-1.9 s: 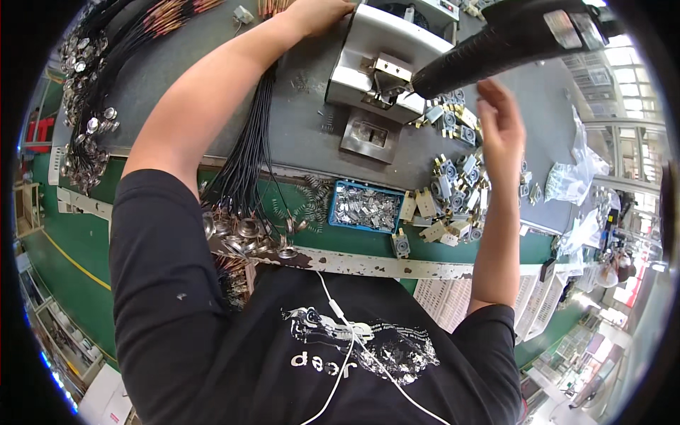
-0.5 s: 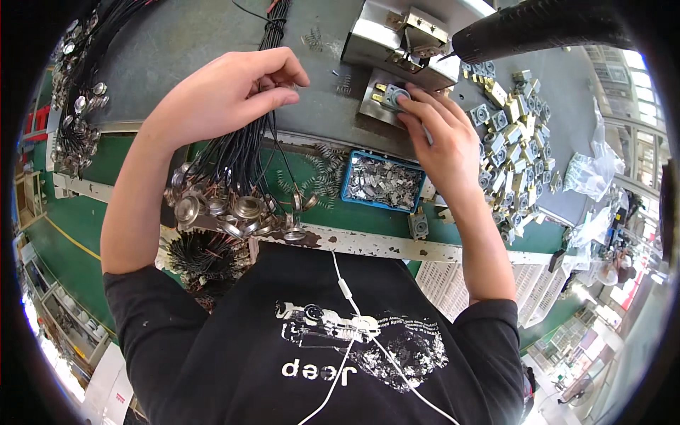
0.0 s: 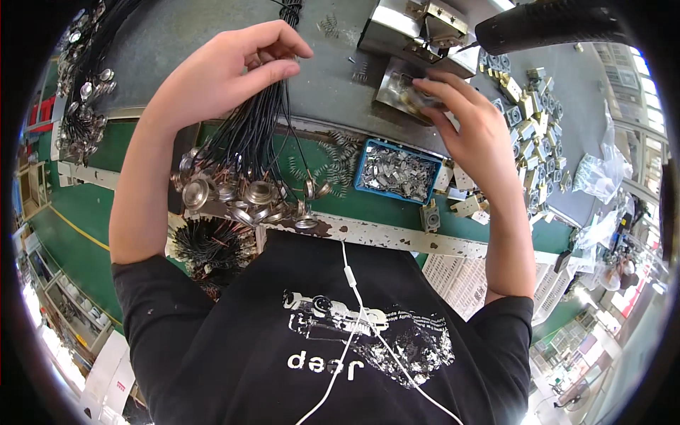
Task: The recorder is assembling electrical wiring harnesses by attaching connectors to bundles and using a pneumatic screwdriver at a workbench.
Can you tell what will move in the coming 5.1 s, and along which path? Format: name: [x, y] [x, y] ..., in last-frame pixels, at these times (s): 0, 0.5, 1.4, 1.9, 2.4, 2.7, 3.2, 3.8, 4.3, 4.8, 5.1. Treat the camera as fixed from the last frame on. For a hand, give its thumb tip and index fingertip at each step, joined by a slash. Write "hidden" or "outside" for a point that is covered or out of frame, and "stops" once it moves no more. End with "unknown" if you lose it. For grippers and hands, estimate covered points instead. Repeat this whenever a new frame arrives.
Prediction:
black wire with round metal capsule: hidden hidden [413, 128] [437, 143] [456, 143] [451, 144] [447, 137] [442, 150] [455, 136] [439, 116] [442, 121]
left hand: [291, 70]/[300, 57] [272, 70]/[282, 53] [344, 64]/[347, 48] [297, 51]/[292, 41] [281, 54]/[272, 44] [402, 80]/[402, 65] [402, 82]/[395, 69] [409, 90]/[409, 79] [396, 119]/[400, 110] [394, 93]/[394, 81] [398, 101]/[391, 92]
right hand: [426, 112]/[422, 90] [416, 102]/[420, 84] [412, 140]/[397, 105] [413, 141]/[413, 113] [433, 137]/[434, 110] [427, 148]/[438, 118] [418, 126]/[434, 110] [422, 161]/[436, 125] [438, 144]/[439, 121] [451, 112]/[421, 88] [444, 112]/[443, 91]

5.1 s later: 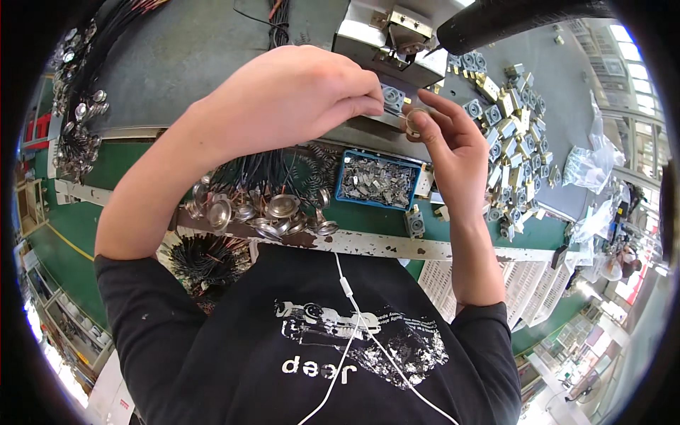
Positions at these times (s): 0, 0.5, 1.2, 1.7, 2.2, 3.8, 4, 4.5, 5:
black power screwdriver: [515, 15] [515, 15] [515, 15] [515, 15] [515, 15] outside outside [534, 53] [523, 54]
black wire with round metal capsule: [415, 124] [417, 117] [380, 136] [379, 152] [389, 96] stops
left hand: [368, 108]/[361, 100] [345, 108]/[351, 104] [357, 136]/[348, 104] [347, 153]/[385, 133] [368, 100]/[383, 84] stops
right hand: [417, 115]/[417, 95] [441, 101]/[422, 97] [384, 143]/[373, 114] [399, 133]/[414, 86] [542, 83]/[569, 59] unknown

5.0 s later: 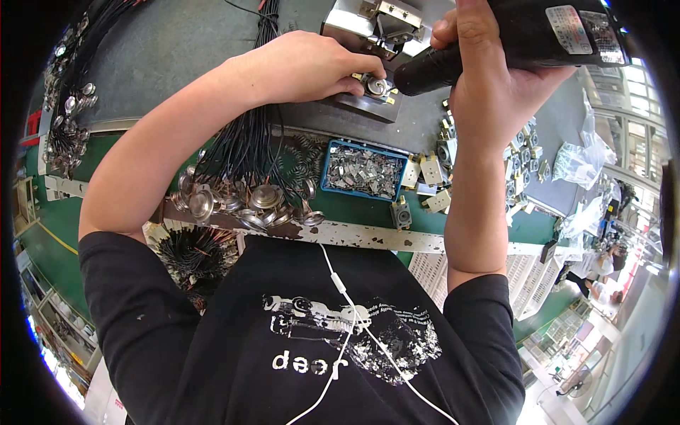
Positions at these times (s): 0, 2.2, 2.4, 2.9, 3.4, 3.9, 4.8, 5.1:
black power screwdriver: [512, 45] outside outside outside [537, 26] [549, 61] [486, 29] [469, 21]
left hand: [356, 91]/[373, 76] [362, 186]/[364, 173] [366, 182]/[366, 172] [358, 173]/[363, 167] [369, 176]/[369, 170] [346, 81]/[354, 80] [348, 92]/[345, 84] [347, 95]/[349, 86]

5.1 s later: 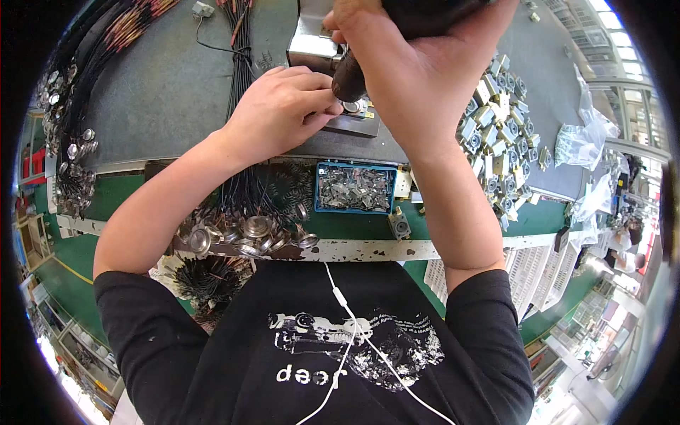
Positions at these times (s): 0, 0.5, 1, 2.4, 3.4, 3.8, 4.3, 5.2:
black power screwdriver: [414, 21] [383, 26] [448, 33] outside stops
thermostat switch body with brass tabs: hidden hidden hidden [433, 106] [353, 103] stops
black wire with round metal capsule: hidden hidden hidden hidden hidden [372, 138] [365, 181] [336, 185]
left hand: [327, 115]/[327, 106] [330, 113]/[328, 94] [334, 113]/[342, 90] [263, 44]/[262, 30] [228, 79]/[235, 64] [234, 102]/[234, 89] [244, 69]/[246, 58] [346, 107]/[347, 97]
right hand: outside [303, 1]/outside outside [429, 123]/[447, 70] [298, 184]/[273, 176] [335, 145]/[340, 99] [328, 166]/[318, 165] [319, 180]/[301, 176]

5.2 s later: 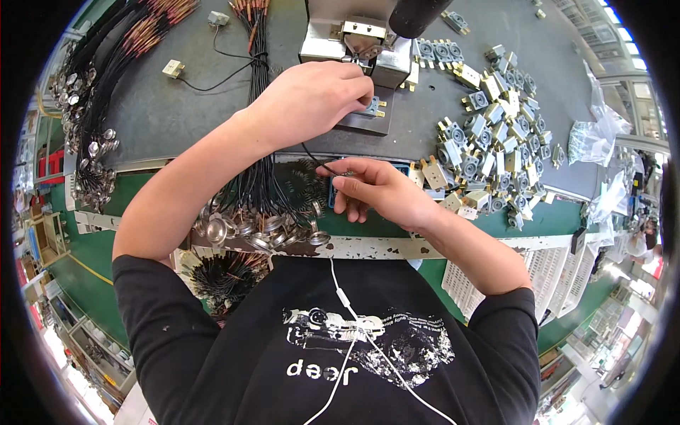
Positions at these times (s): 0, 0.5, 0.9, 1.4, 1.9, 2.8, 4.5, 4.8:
black power screwdriver: [420, 13] [420, 13] [420, 13] [420, 13] [420, 13] [420, 13] outside outside
black wire with round metal capsule: [351, 183] [388, 140] [395, 125] [389, 89] [370, 117] [372, 93] [368, 104] [368, 104]
left hand: [358, 108]/[359, 98] [317, 141]/[319, 132] [320, 129]/[335, 118] [319, 116]/[331, 109] [328, 129]/[315, 119] [353, 111]/[363, 89] [354, 115]/[369, 95] [354, 116]/[370, 98]
right hand: [334, 178]/[317, 175] [365, 154]/[365, 147] [382, 141]/[382, 119] [391, 88]/[372, 71] [364, 132]/[363, 97] [414, 109]/[419, 67] outside outside

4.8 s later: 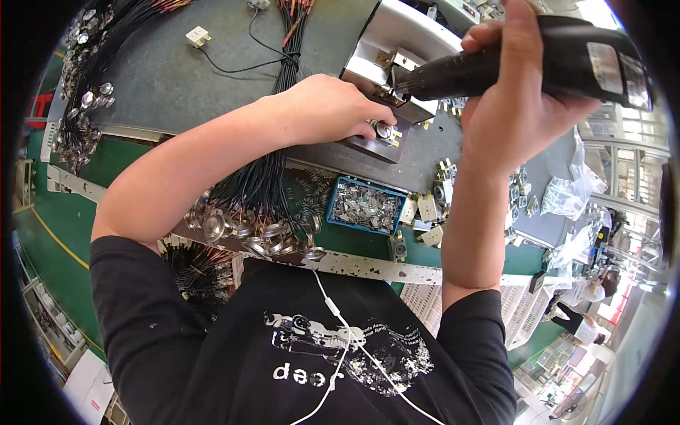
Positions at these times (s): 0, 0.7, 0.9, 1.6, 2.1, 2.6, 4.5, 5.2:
black power screwdriver: [523, 64] [507, 35] [508, 43] [515, 99] [509, 102] [499, 102] [517, 54] [521, 83]
left hand: [367, 138]/[384, 124] [367, 136]/[385, 124] [367, 135]/[385, 123] [370, 133]/[386, 116] [368, 134]/[383, 119] [366, 135]/[384, 120] [365, 211]/[363, 199] [367, 131]/[362, 120]
right hand: [549, 39]/[554, 30] outside outside [476, 50]/[484, 50] [533, 108]/[536, 93] [446, 63]/[460, 59] [478, 2]/outside [510, 41]/[531, 30]

